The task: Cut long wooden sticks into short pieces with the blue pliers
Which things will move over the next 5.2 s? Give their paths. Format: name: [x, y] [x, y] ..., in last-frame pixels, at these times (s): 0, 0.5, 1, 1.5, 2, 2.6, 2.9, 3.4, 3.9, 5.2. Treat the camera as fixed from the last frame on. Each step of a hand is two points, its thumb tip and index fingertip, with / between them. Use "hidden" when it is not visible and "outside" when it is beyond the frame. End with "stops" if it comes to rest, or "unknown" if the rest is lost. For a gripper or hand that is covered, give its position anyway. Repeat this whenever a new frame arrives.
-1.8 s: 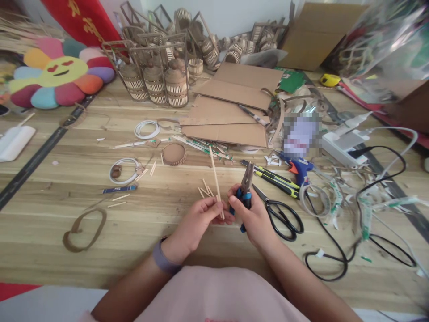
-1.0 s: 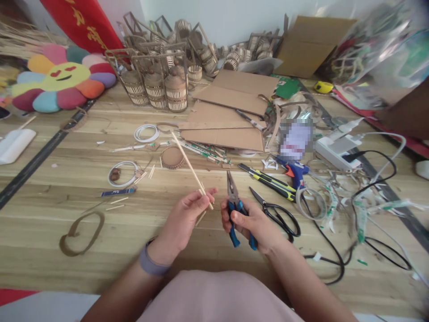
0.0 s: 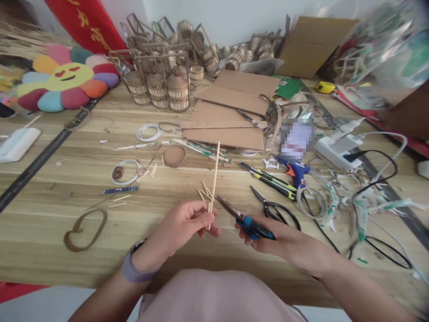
blue-handled pliers: [245, 223] [244, 227] [235, 226] [235, 227] [236, 230] [235, 230] [236, 231] [236, 233] [236, 232] [223, 202]
long wooden stick: [214, 184] [216, 194] [226, 202] [227, 203] [229, 205] [229, 205] [228, 207] [230, 209] [230, 207] [242, 200]
short wooden stick piece: [208, 216] [208, 222] [216, 229] [217, 230] [218, 232] [217, 232] [216, 231] [217, 232] [217, 230] hidden
left hand: [216, 214]/[217, 220] [217, 219]/[220, 224] [227, 227]/[231, 236] [227, 228]/[231, 240] [228, 232]/[225, 248] [228, 230]/[228, 245] [228, 226]/[229, 239] [229, 228]/[227, 240] [227, 226]/[226, 239] [210, 216]/[209, 222]
right hand: [250, 243]/[238, 233] [252, 251]/[237, 240] [247, 251]/[234, 243] [248, 252]/[235, 244] [250, 250]/[240, 247] [248, 251]/[240, 248] [249, 256]/[235, 247] [249, 258]/[240, 250] [243, 254]/[238, 249] [225, 209]/[225, 206]

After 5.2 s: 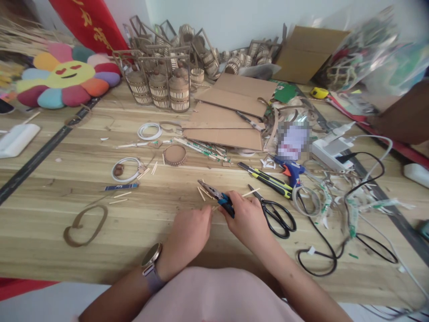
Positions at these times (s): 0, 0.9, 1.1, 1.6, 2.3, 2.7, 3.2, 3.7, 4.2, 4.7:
blue-handled pliers: [222, 199] [223, 204] [218, 204] [218, 207] [225, 205] [251, 223] [236, 221] [234, 220] [235, 221] [236, 224]
long wooden stick: [240, 198] [230, 200] [231, 196] [221, 199] [216, 190] [214, 195] [225, 205] [226, 205] stops
short wooden stick piece: hidden hidden hidden hidden hidden [209, 211] [216, 219] stops
left hand: [209, 213]/[208, 219] [220, 201]/[218, 212] [225, 207]/[223, 219] [222, 209]/[223, 220] [221, 205]/[223, 211] [218, 208]/[218, 215] [228, 216]/[229, 226] stops
right hand: [224, 206]/[224, 204] [225, 213]/[221, 207] [224, 214]/[217, 200] [218, 219]/[212, 197] [218, 223]/[219, 198] [251, 233]/[245, 232] [238, 232]/[229, 231] [235, 232]/[227, 229] [233, 235]/[231, 234] [234, 236]/[231, 235]

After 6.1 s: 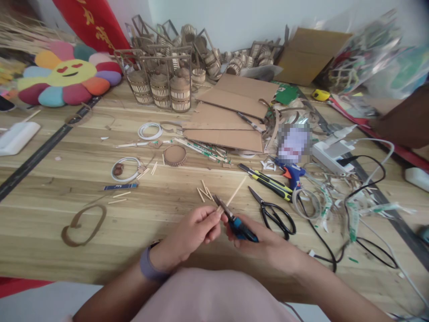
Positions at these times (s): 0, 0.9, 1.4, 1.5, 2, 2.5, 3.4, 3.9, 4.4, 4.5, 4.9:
blue-handled pliers: [235, 224] [223, 205] [233, 206] [227, 210] [220, 214] [218, 210] [236, 221] [235, 223] stops
long wooden stick: [231, 201] [233, 205] [231, 206] [230, 206] [224, 206] [220, 199] [224, 209] [226, 210] stops
left hand: [221, 208]/[225, 223] [214, 216]/[211, 228] [219, 203]/[217, 217] [225, 208]/[223, 218] [226, 217]/[226, 220] [223, 213]/[226, 211] [229, 214]/[226, 225] [229, 215]/[227, 228] [229, 216]/[227, 228] stops
right hand: [236, 241]/[229, 233] [223, 211]/[224, 209] [229, 215]/[226, 207] [227, 217]/[219, 204] [218, 226]/[209, 201] [214, 223]/[214, 198] [234, 232]/[231, 235] [232, 234]/[225, 231] [233, 236]/[228, 235] [232, 237]/[230, 237] [229, 236]/[228, 237]

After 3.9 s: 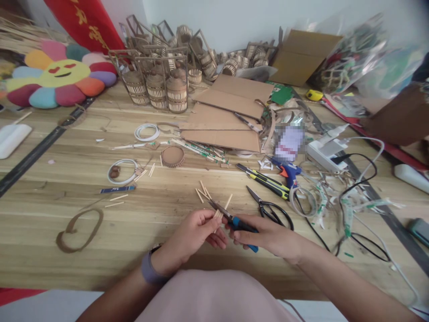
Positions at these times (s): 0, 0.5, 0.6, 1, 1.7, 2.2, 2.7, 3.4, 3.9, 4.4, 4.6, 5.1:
blue-handled pliers: [234, 223] [234, 224] [234, 224] [235, 226] [233, 229] [233, 229] [240, 213] [220, 207] [226, 211] [222, 211] [220, 211] [219, 220]
long wooden stick: [225, 210] [226, 211] [226, 210] [227, 210] [225, 213] [226, 213] [225, 217] [220, 217] [216, 217] hidden hidden hidden
left hand: [228, 216]/[227, 228] [228, 216]/[226, 228] [227, 216]/[226, 229] [228, 217]/[226, 232] [227, 217]/[226, 232] [227, 217]/[225, 233] [216, 220]/[215, 235] [209, 219]/[209, 228] [223, 213]/[221, 225] [219, 209]/[221, 217] [220, 211]/[221, 218] [221, 218]/[227, 216]
right hand: [231, 235]/[224, 232] [232, 237]/[227, 236] [231, 238]/[229, 237] [228, 236]/[227, 237] [232, 242]/[230, 240] [228, 243]/[225, 237] [233, 217]/[230, 213] [225, 212]/[223, 212] [221, 218]/[219, 213] [213, 225]/[212, 192] [212, 226]/[210, 194] [212, 230]/[211, 197]

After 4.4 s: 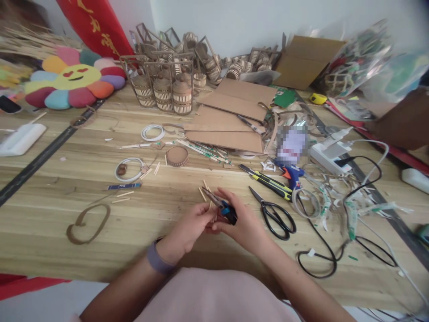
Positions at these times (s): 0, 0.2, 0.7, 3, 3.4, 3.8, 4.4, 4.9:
blue-handled pliers: [224, 208] [222, 209] [221, 217] [241, 203] stops
clear and green chopstick wrapper: hidden hidden hidden [207, 150] [203, 152] [195, 176] [199, 189] [197, 193]
long wooden chopstick: hidden hidden hidden hidden [201, 151] [192, 176] [194, 184] [160, 177]
long wooden chopstick: hidden hidden hidden hidden [201, 152] [191, 179] [191, 186] [160, 178]
left hand: [221, 206]/[223, 215] [222, 209]/[223, 216] [223, 215]/[229, 214] [210, 200]/[215, 197] [208, 202]/[216, 199] [188, 180]/[195, 184] [206, 195]/[207, 209] [146, 163]/[150, 172]
right hand: [215, 223]/[215, 191] [214, 224]/[213, 193] [214, 228]/[214, 196] [237, 171]/[236, 165] [222, 160]/[220, 163] [223, 193]/[222, 201] [211, 211]/[208, 224] [226, 202]/[223, 211]

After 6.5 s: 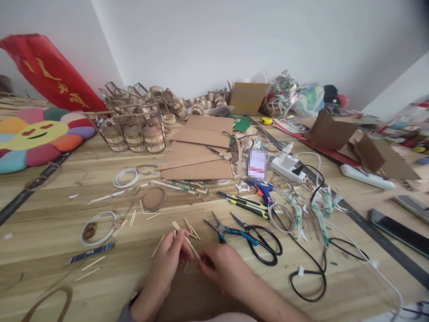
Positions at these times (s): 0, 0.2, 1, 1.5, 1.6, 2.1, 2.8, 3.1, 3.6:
blue-handled pliers: [227, 234] [227, 234] [227, 234] [227, 234] [227, 234] [227, 234] [227, 234] [222, 229] [208, 235]
short wooden stick piece: hidden hidden hidden hidden hidden [190, 242] [196, 251] hidden hidden
long wooden chopstick: [188, 242] [209, 237] [193, 216] [171, 220] [172, 220] [181, 214] [187, 222] [200, 229] [202, 233]
long wooden chopstick: [185, 242] [202, 258] stops
left hand: [186, 226]/[190, 235] [176, 227]/[181, 229] [199, 241]/[206, 247] [183, 236]/[194, 247] [184, 238]/[196, 249] [195, 239]/[199, 243] [199, 244]/[202, 252] [209, 256]/[213, 270] [210, 268]/[214, 282]
right hand: [203, 262]/[201, 267] [205, 243]/[207, 251] [193, 268]/[194, 239] [190, 261]/[189, 267] [188, 260]/[191, 276] [193, 255]/[199, 273] [237, 231]/[235, 227] [235, 232]/[232, 229] [218, 258]/[202, 238]

